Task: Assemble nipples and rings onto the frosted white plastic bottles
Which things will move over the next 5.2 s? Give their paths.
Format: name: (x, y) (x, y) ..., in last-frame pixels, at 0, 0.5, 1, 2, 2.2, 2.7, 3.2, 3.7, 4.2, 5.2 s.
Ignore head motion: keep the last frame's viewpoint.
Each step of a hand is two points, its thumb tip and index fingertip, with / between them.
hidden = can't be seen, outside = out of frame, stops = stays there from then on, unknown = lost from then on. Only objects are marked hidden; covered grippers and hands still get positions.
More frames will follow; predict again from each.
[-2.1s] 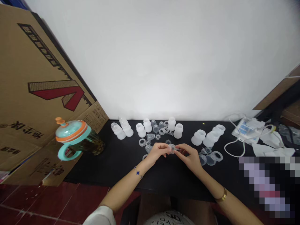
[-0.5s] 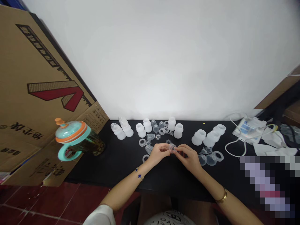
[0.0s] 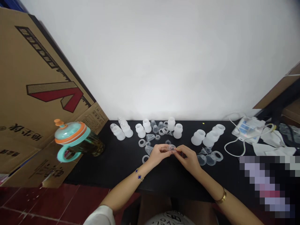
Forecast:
clear nipple with screw ring: (172, 149) (171, 147) (172, 146) (171, 146) (172, 148) (177, 144) (173, 147) (173, 147) (172, 151) (180, 142)
left hand: (174, 152)/(175, 150) (172, 150)/(173, 147) (172, 148)/(175, 147) (172, 149)/(173, 149) (171, 147)/(172, 148) (173, 152)/(172, 142) (174, 153)/(172, 143) (173, 150)/(171, 144) (170, 143)/(168, 155) (153, 134)/(153, 133)
right hand: (174, 151)/(173, 152) (174, 150)/(174, 148) (176, 149)/(176, 146) (175, 150)/(175, 149) (176, 147)/(176, 152) (178, 144)/(180, 151) (174, 148)/(172, 143) (172, 152)/(172, 146) (175, 146)/(175, 160) (181, 143)/(178, 144)

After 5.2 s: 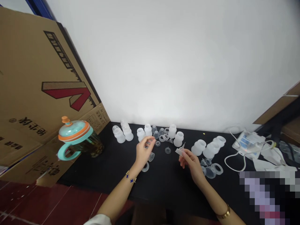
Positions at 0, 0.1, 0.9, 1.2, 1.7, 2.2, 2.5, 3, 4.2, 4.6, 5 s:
frosted white plastic bottle: (141, 134) (141, 135) (142, 134) (162, 149) (167, 154) (167, 152) (167, 154) (170, 163) stops
left hand: (155, 140)/(154, 139) (146, 135)/(141, 130) (144, 135)/(140, 129) (158, 145)/(162, 144) (165, 149)/(168, 148) (170, 159)/(164, 147) (170, 158)/(167, 146) (174, 165)/(175, 156) (173, 162)/(175, 157) stops
right hand: (182, 152)/(178, 152) (183, 151)/(179, 152) (184, 151)/(180, 151) (184, 149)/(179, 150) (182, 150)/(178, 152) (180, 153)/(181, 146) (184, 149)/(181, 149) (186, 149)/(181, 148) (182, 152)/(178, 149) stops

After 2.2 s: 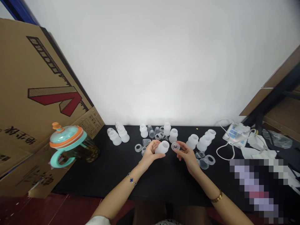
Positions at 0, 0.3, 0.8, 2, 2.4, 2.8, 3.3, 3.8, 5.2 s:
frosted white plastic bottle: (162, 149) (162, 151) (166, 159) stops
left hand: (166, 155)/(160, 144) (165, 154)/(162, 144) (170, 160)/(170, 152) (169, 157)/(170, 153) (169, 157)/(170, 152) (169, 158)/(170, 152) (167, 156)/(171, 154) (166, 153)/(171, 153) (167, 154)/(169, 150)
right hand: (175, 149)/(176, 142) (178, 144)/(176, 145) (180, 144)/(176, 144) (176, 147)/(173, 146) stops

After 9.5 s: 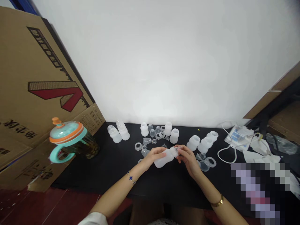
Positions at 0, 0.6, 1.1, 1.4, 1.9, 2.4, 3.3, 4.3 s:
left hand: (167, 153)/(170, 151) (167, 154)/(169, 151) (166, 151)/(169, 150) (166, 152)/(169, 150) (167, 154)/(169, 150) (169, 158)/(168, 149) stops
right hand: (178, 149)/(177, 151) (178, 149)/(177, 150) (177, 150)/(173, 146) (177, 150)/(173, 147) (176, 150)/(174, 149) (176, 149)/(174, 148) (176, 149)/(175, 148) (176, 148)/(176, 150)

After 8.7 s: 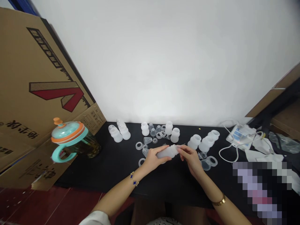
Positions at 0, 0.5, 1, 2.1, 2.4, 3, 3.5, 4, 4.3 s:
clear nipple with screw ring: (174, 149) (175, 150) (175, 149) (170, 143) (170, 143) (169, 143) (169, 143) (169, 142) (170, 141)
left hand: (171, 159)/(169, 146) (171, 159)/(169, 146) (171, 158)/(170, 148) (167, 149)/(169, 145) (167, 149)/(168, 145) (168, 153)/(167, 146) stops
right hand: (178, 149)/(177, 148) (178, 148)/(177, 150) (175, 152)/(172, 147) (172, 153)/(170, 147) (172, 152)/(171, 148) (172, 152)/(170, 149) (172, 152)/(169, 150) (170, 155)/(167, 148) (171, 153)/(167, 147)

